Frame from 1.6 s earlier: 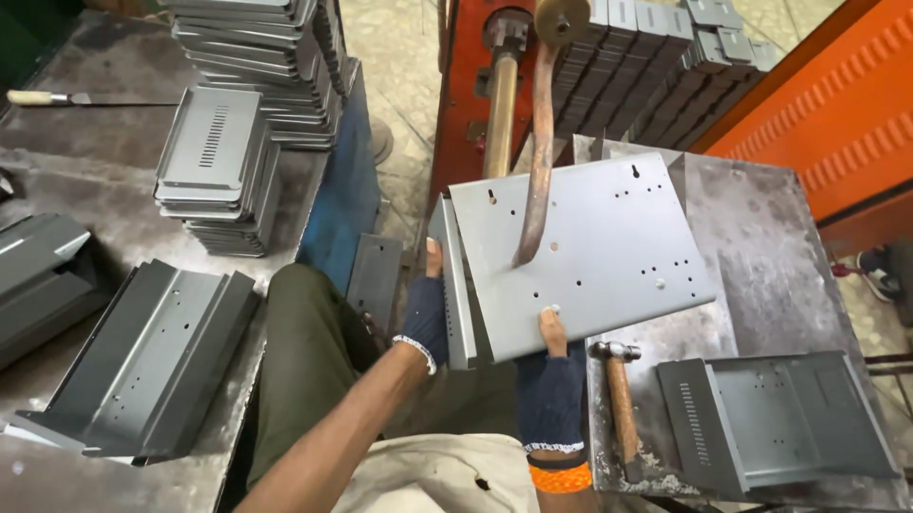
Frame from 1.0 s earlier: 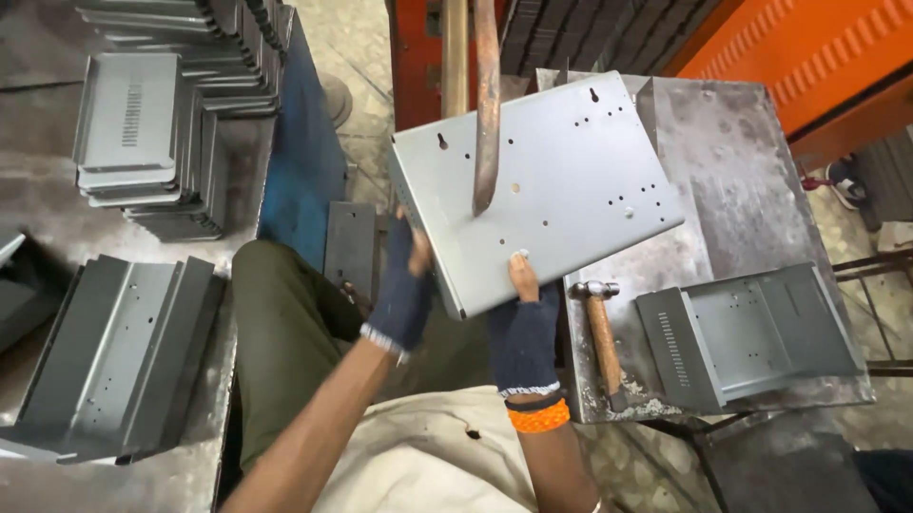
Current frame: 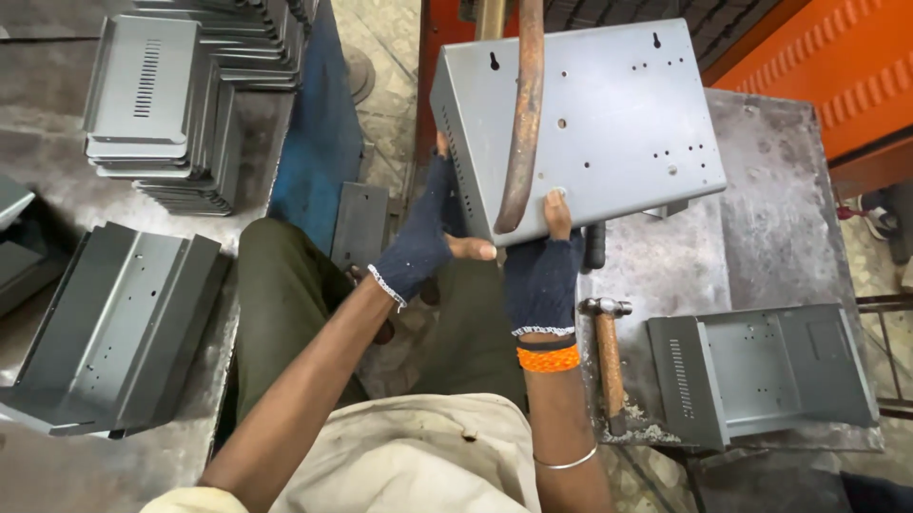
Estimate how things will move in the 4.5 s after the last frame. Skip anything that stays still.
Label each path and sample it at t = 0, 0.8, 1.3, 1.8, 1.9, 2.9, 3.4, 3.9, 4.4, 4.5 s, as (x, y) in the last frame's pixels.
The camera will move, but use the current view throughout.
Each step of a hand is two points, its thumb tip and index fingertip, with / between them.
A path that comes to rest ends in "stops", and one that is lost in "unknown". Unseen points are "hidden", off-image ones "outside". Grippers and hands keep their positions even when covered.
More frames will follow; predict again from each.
gray metal chassis with holes: (582, 128) (598, 154) (563, 148) (556, 150) (545, 158) (592, 149) (597, 151) (595, 130) (604, 135) (579, 128)
vented gray metal end panel: (459, 150) (470, 184) (446, 214) (452, 236) (451, 248) (537, 268) (536, 278) (562, 257) (573, 260) (545, 252)
left hand: (501, 252)/(442, 128) (506, 273)/(451, 152) (498, 344)/(517, 304) (381, 183)/(379, 140) (372, 182)/(386, 154) (463, 196)/(488, 190) (462, 210)/(481, 214) (521, 242)/(494, 174) (505, 231)/(491, 171) (494, 239)/(437, 148)
right hand: (552, 202)/(557, 185) (561, 232)/(555, 210) (550, 247)/(555, 217) (558, 246)/(556, 218) (560, 247)/(568, 198) (647, 220)/(633, 211) (638, 233)/(645, 217) (658, 196)/(649, 185) (664, 205)/(651, 197) (646, 201)/(635, 189)

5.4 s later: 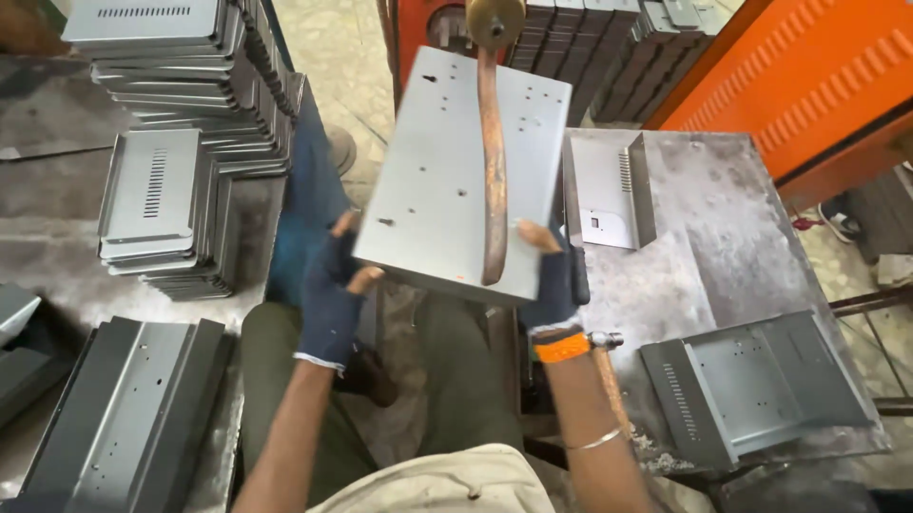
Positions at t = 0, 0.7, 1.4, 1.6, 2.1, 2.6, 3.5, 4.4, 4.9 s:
gray metal chassis with holes: (465, 171) (494, 265) (573, 221) (572, 223) (577, 242) (560, 224) (467, 359) (340, 231) (349, 220)
vented gray metal end panel: (439, 286) (426, 270) (445, 261) (444, 262) (448, 281) (440, 260) (437, 351) (474, 273) (483, 272)
left hand: (390, 272)/(353, 212) (442, 246)/(396, 219) (463, 281)/(440, 213) (459, 278)/(439, 216) (460, 295)/(438, 229) (458, 267)/(434, 212) (336, 316)/(378, 302) (415, 215)/(391, 221) (420, 205)/(399, 210)
right hand: (525, 226)/(511, 213) (526, 255)/(568, 229) (507, 213)/(519, 223) (507, 217)/(519, 222) (506, 231)/(521, 240) (499, 204)/(514, 214) (546, 309)/(538, 347) (460, 291)/(485, 225) (461, 284)/(484, 228)

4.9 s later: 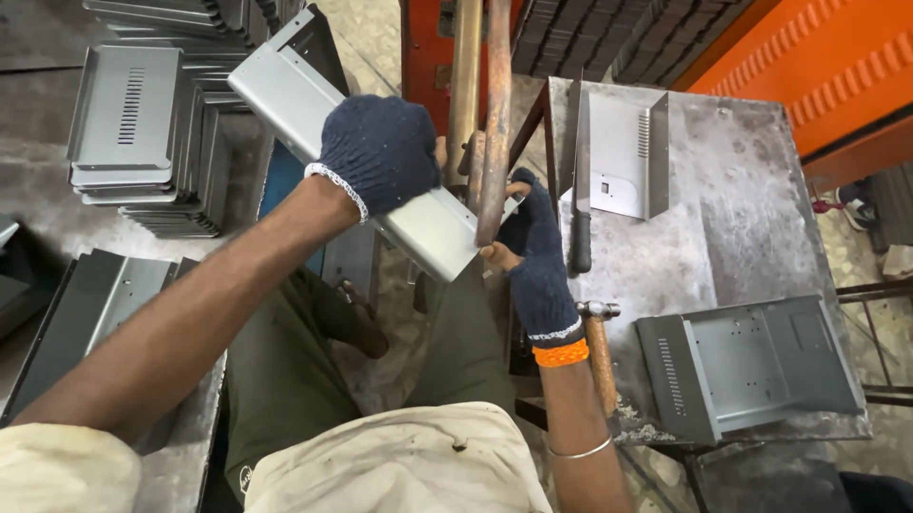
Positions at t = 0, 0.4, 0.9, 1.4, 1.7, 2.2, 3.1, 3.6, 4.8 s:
gray metal chassis with holes: (359, 160) (374, 169) (377, 155) (392, 183) (378, 261) (386, 284) (563, 379) (773, 340) hidden
vented gray metal end panel: (496, 228) (500, 231) (498, 207) (526, 247) (534, 288) (531, 291) (857, 489) (823, 447) hidden
wooden-handled ball-peen hammer: (601, 362) (601, 362) (601, 362) (601, 362) (603, 335) (571, 402) (595, 332) stops
gray metal chassis with holes: (114, 313) (114, 313) (114, 313) (114, 313) (114, 313) (114, 313) (114, 313) (114, 313) outside
left hand: (436, 151)/(413, 156) (438, 163)/(417, 171) (450, 146)/(430, 145) (452, 170)/(431, 181) (436, 212)/(409, 244) (426, 232)/(395, 261) (659, 390)/(627, 405) (640, 411)/(662, 380) (76, 408)/(43, 304)
right hand: (473, 237)/(503, 180) (474, 256)/(506, 196) (519, 201)/(517, 180) (543, 227)/(548, 203) (591, 333)/(611, 324) (562, 367)/(561, 357) (769, 327)/(711, 346) (870, 386)/(841, 422) (151, 357)/(48, 293)

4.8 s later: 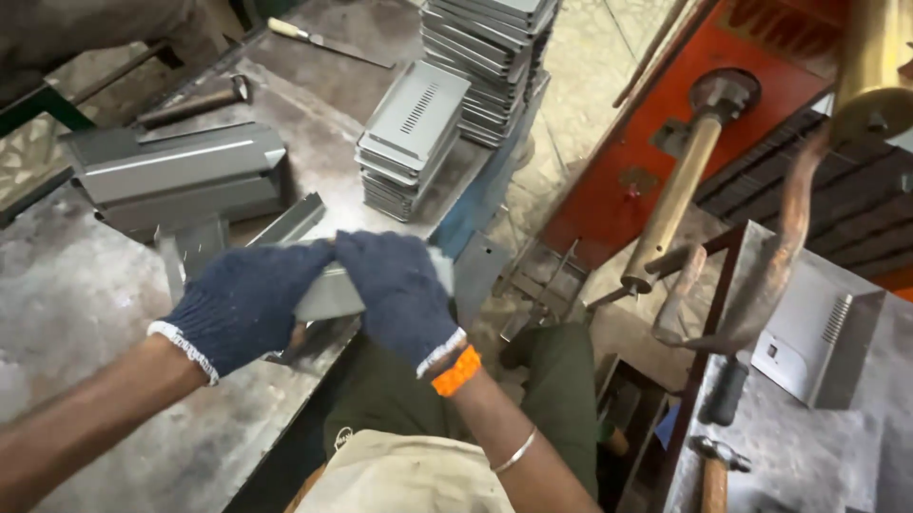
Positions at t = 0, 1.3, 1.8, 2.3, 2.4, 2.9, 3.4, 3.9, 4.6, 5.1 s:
gray metal chassis with holes: (307, 278) outside (793, 380) (748, 378) (747, 380) (758, 366) (820, 325) (829, 328) (828, 343) (787, 356)
vented gray metal end panel: (417, 111) (470, 216) (531, 263) (566, 330) (573, 331) (587, 314) (647, 269) (655, 267) (654, 280) (645, 398)
left hand: (296, 321)/(326, 236) (441, 162)/(456, 162) (528, 257)/(577, 282) (584, 287)/(578, 307) (596, 287)/(588, 306) (606, 311)/(602, 276) (669, 384)/(658, 260) (665, 370)/(664, 252) (651, 375)/(652, 264) (656, 314)/(680, 273)
right hand: (357, 311)/(338, 232) (849, 424)/(885, 400) (778, 440)/(762, 397) (655, 427)/(647, 403) (654, 430)/(648, 405) (659, 423)/(655, 389) (736, 357)/(747, 349) (735, 358)/(737, 352) (734, 377)/(736, 349) (779, 438)/(773, 420)

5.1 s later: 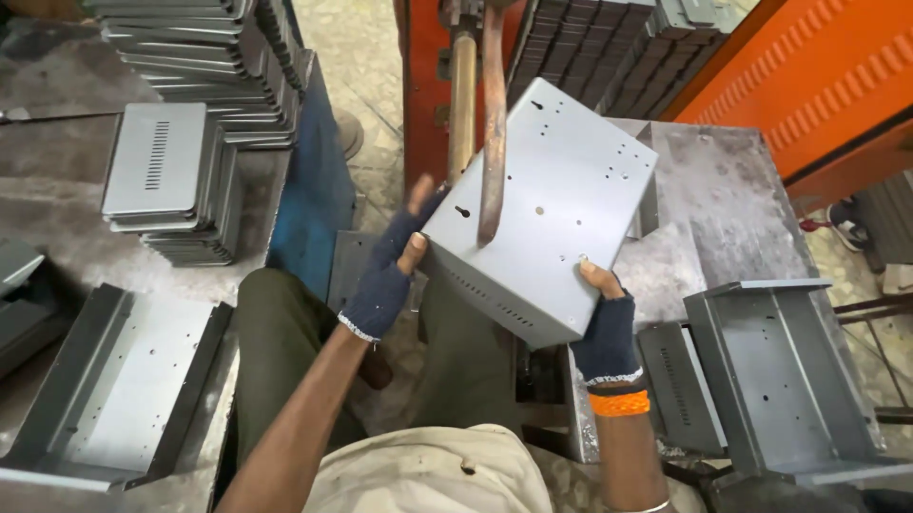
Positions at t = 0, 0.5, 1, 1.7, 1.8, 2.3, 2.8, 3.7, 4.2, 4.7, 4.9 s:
gray metal chassis with holes: (542, 204) (548, 186) (555, 173) (551, 155) (554, 158) (556, 162) (499, 161) (452, 157) (530, 215) (534, 245) (567, 221)
vented gray metal end panel: (495, 296) (518, 289) (520, 282) (538, 270) (543, 272) (546, 276) (482, 274) (420, 265) (449, 266) (452, 245) (460, 243)
left hand: (425, 227)/(432, 182) (440, 224)/(462, 213) (441, 230)/(458, 216) (484, 246)/(471, 202) (499, 256)/(471, 199) (501, 263)/(448, 195) (436, 263)/(408, 201) (373, 242)/(357, 199) (467, 245)/(411, 219) (480, 224)/(457, 182) (479, 237)/(456, 182)
right hand: (591, 268)/(588, 256) (601, 244)/(591, 239) (622, 241)/(600, 232) (622, 217)/(616, 204) (621, 213)/(615, 203) (618, 219)/(607, 209) (561, 221)/(554, 199) (509, 219)/(499, 208) (579, 253)/(576, 246) (511, 195)/(521, 202) (519, 206)/(527, 209)

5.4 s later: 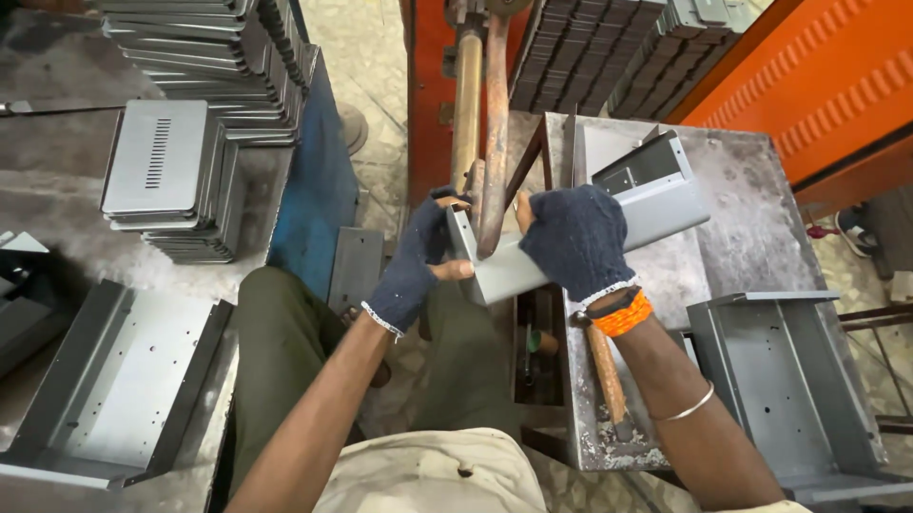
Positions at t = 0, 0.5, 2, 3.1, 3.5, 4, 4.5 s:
gray metal chassis with holes: (592, 225) (595, 236) (482, 339) (364, 192) (384, 201) (383, 193) (378, 236)
vented gray metal end panel: (464, 254) (462, 262) (492, 332) (496, 258) (508, 259) (508, 254) (505, 281)
left hand: (482, 268)/(466, 201) (478, 278)/(460, 212) (403, 268)/(397, 301) (453, 201)/(436, 200) (460, 213)/(445, 212) (464, 193)/(452, 196) (462, 233)/(438, 239)
right hand: (522, 209)/(530, 208) (521, 226)/(530, 225) (585, 305)/(578, 305) (470, 275)/(499, 224) (481, 274)/(507, 229) (513, 243)/(525, 215) (532, 267)/(545, 236)

